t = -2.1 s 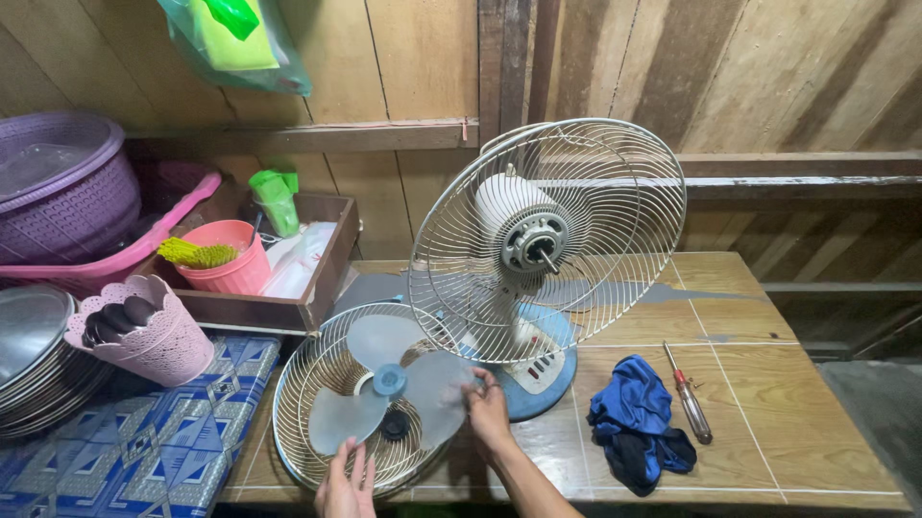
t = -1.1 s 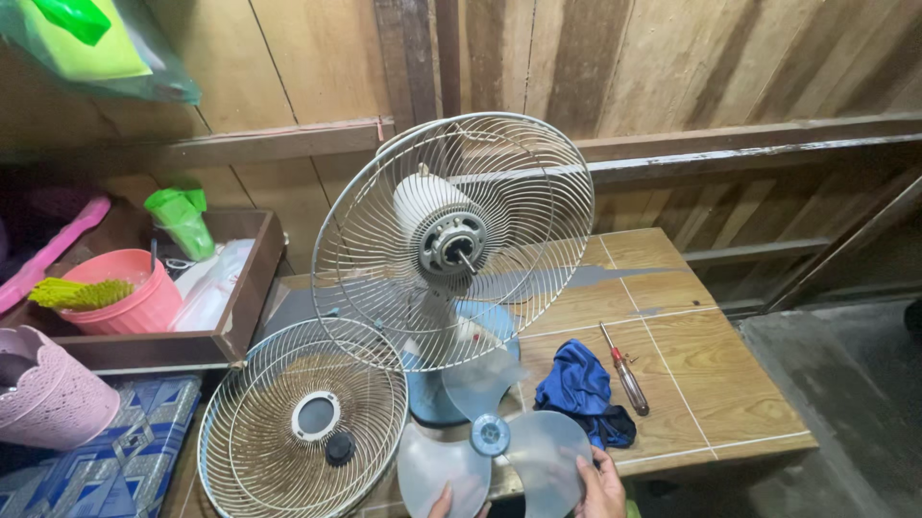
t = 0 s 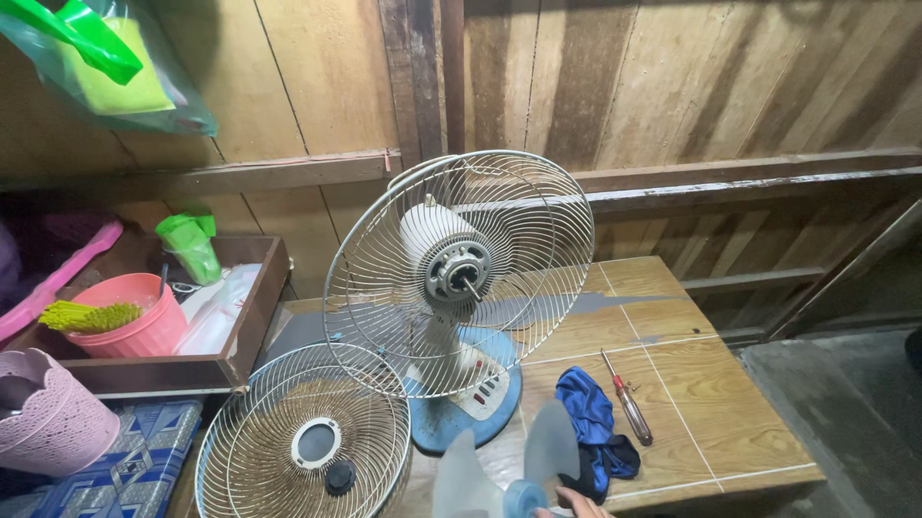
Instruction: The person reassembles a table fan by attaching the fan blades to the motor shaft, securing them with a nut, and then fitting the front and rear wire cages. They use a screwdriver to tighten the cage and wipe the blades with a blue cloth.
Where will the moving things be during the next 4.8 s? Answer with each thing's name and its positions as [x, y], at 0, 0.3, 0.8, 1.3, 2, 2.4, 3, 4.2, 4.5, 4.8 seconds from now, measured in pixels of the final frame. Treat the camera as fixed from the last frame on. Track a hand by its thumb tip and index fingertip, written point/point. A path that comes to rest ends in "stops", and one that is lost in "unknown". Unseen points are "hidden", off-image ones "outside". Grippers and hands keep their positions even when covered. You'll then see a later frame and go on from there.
translucent three-blade fan propeller with blue hub: [523, 498] [534, 448] [547, 369] [543, 353] [521, 321] [494, 299] [503, 297] [502, 301] [511, 301] [501, 299]
left hand: [495, 488]/[500, 437] [503, 499]/[511, 446] [487, 369]/[494, 350] [532, 379]/[523, 339] [471, 280]/[485, 286] [469, 285]/[479, 285] [465, 286]/[476, 287] [380, 334]/[373, 326] [372, 329]/[318, 294] [374, 328]/[357, 292]
right hand: [541, 497]/[563, 471] [528, 476]/[553, 435] [563, 385]/[565, 341] [530, 390]/[530, 377] [509, 349]/[525, 317] [495, 331]/[512, 282] [492, 328]/[518, 278] [489, 333]/[516, 281] [493, 327]/[518, 284] [494, 327]/[521, 278]

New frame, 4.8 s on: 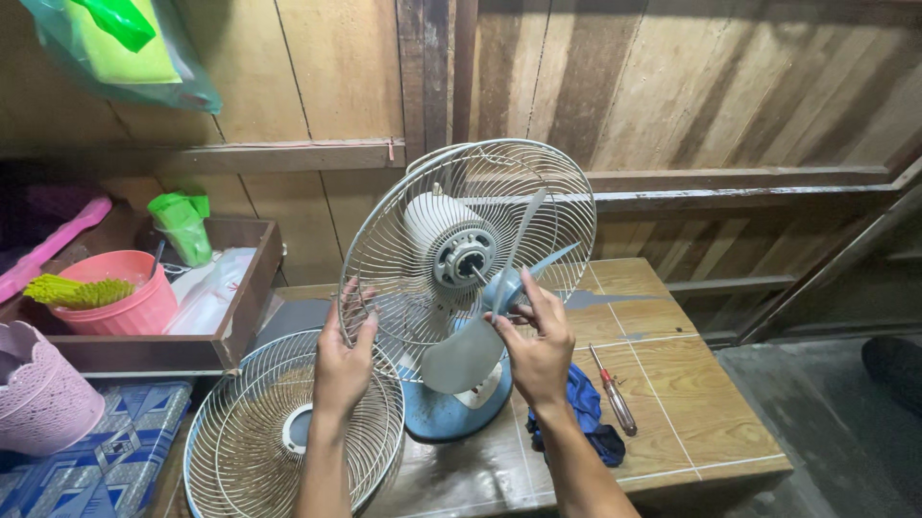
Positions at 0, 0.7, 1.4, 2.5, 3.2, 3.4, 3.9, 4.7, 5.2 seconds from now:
translucent three-blade fan propeller with blue hub: [504, 291] [498, 288] [513, 291] [506, 287] [515, 288] [509, 287] [498, 285] [489, 277] [487, 274]
left hand: [375, 316]/[357, 280] [370, 318]/[361, 279] [373, 327]/[361, 283] [374, 325]/[363, 282] [375, 323]/[363, 282] [373, 323]/[363, 283] [374, 327]/[367, 283] [376, 333]/[369, 285] [375, 335]/[369, 287]
right hand: [496, 318]/[525, 270] [480, 314]/[512, 267] [496, 320]/[531, 274] [496, 316]/[524, 269] [506, 311]/[524, 270] [496, 313]/[527, 266] [488, 314]/[516, 265] [475, 303]/[505, 253] [467, 303]/[500, 249]

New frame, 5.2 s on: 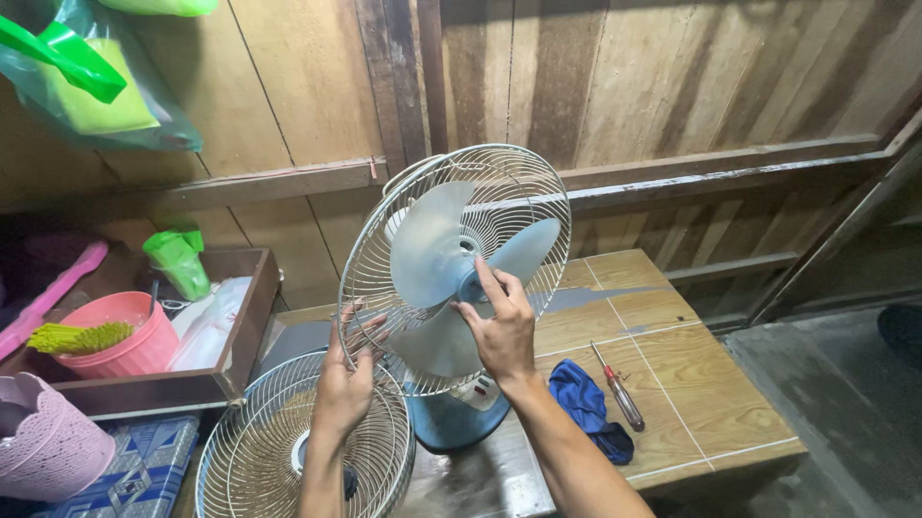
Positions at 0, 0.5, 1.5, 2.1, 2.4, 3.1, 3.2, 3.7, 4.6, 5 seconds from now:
left hand: [365, 349]/[355, 302] [450, 336]/[438, 328] [469, 335]/[466, 332] [458, 363]/[408, 346] [464, 364]/[393, 336] [524, 314]/[458, 275] [535, 313]/[477, 269] [485, 369]/[463, 335] [318, 489]/[323, 483] [319, 483]/[323, 479]
right hand: [451, 309]/[478, 254] [482, 294]/[495, 280] [485, 294]/[494, 259] [484, 319]/[484, 294] [471, 332]/[451, 292] [496, 342]/[495, 300] [491, 361]/[495, 334] [469, 354]/[461, 306] [345, 500]/[338, 473] [340, 501]/[338, 477]

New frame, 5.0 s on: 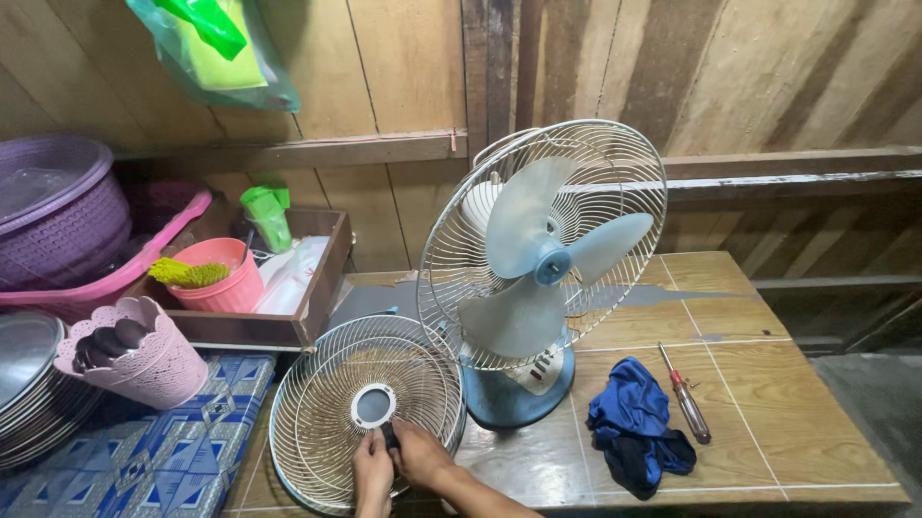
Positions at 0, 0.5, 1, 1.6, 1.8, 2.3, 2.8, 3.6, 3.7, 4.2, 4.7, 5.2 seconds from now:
black round blade nut: [389, 436] [489, 421] [558, 360] [581, 345] [590, 315] [571, 274] stops
left hand: [378, 432]/[381, 429] [472, 429]/[469, 410] [556, 383]/[536, 351] [579, 371]/[547, 328] [551, 323]/[522, 299] [527, 266]/[523, 258] [518, 271]/[519, 276] [518, 270]/[520, 282] [520, 270]/[521, 264] stops
right hand: [396, 452]/[396, 430] [481, 440]/[485, 400] [563, 381]/[563, 347] [589, 363]/[584, 328] [583, 334]/[594, 299] [563, 292]/[581, 262] [558, 274]/[573, 265] [555, 293]/[584, 264] [558, 293]/[580, 263] [561, 289]/[587, 258] [558, 290]/[567, 269] [558, 288]/[567, 265]

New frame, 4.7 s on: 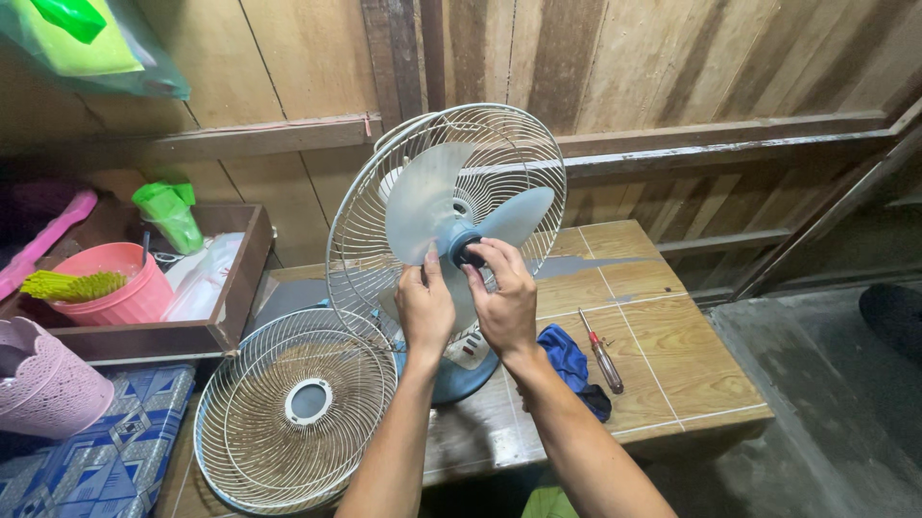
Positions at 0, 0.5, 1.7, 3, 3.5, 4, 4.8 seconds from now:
left hand: [431, 251]/[433, 243] [429, 251]/[432, 249] [427, 251]/[430, 245] [426, 250]/[431, 251] [430, 256]/[435, 263] [432, 275]/[443, 273] [434, 278]/[448, 275]
right hand: [466, 268]/[471, 247] [466, 266]/[472, 242] [470, 270]/[488, 232] [461, 267]/[482, 240] [465, 270]/[466, 236] [459, 267]/[484, 240] [458, 268]/[479, 235]

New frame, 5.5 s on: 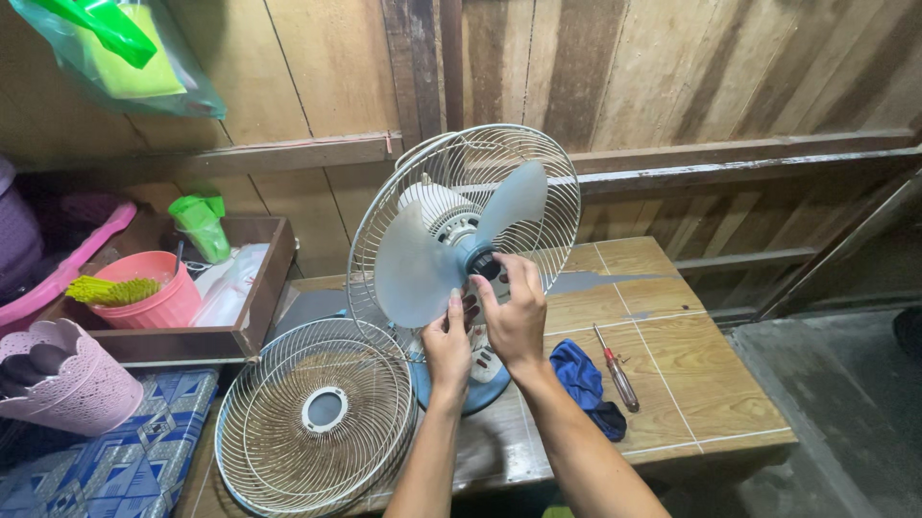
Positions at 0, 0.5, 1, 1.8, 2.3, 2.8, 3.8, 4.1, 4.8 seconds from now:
left hand: [454, 296]/[470, 293] [454, 298]/[473, 297] [454, 301]/[472, 296] [457, 301]/[475, 296] [456, 301]/[476, 299] [457, 300]/[475, 294] [458, 303]/[476, 298] [461, 344]/[465, 332] [347, 505]/[339, 482]
right hand: [477, 281]/[496, 255] [472, 284]/[493, 254] [475, 287]/[490, 255] [469, 293]/[478, 265] [470, 288]/[494, 254] [470, 286]/[477, 262] [468, 290]/[466, 272] [472, 342]/[479, 315] [381, 474]/[364, 461]

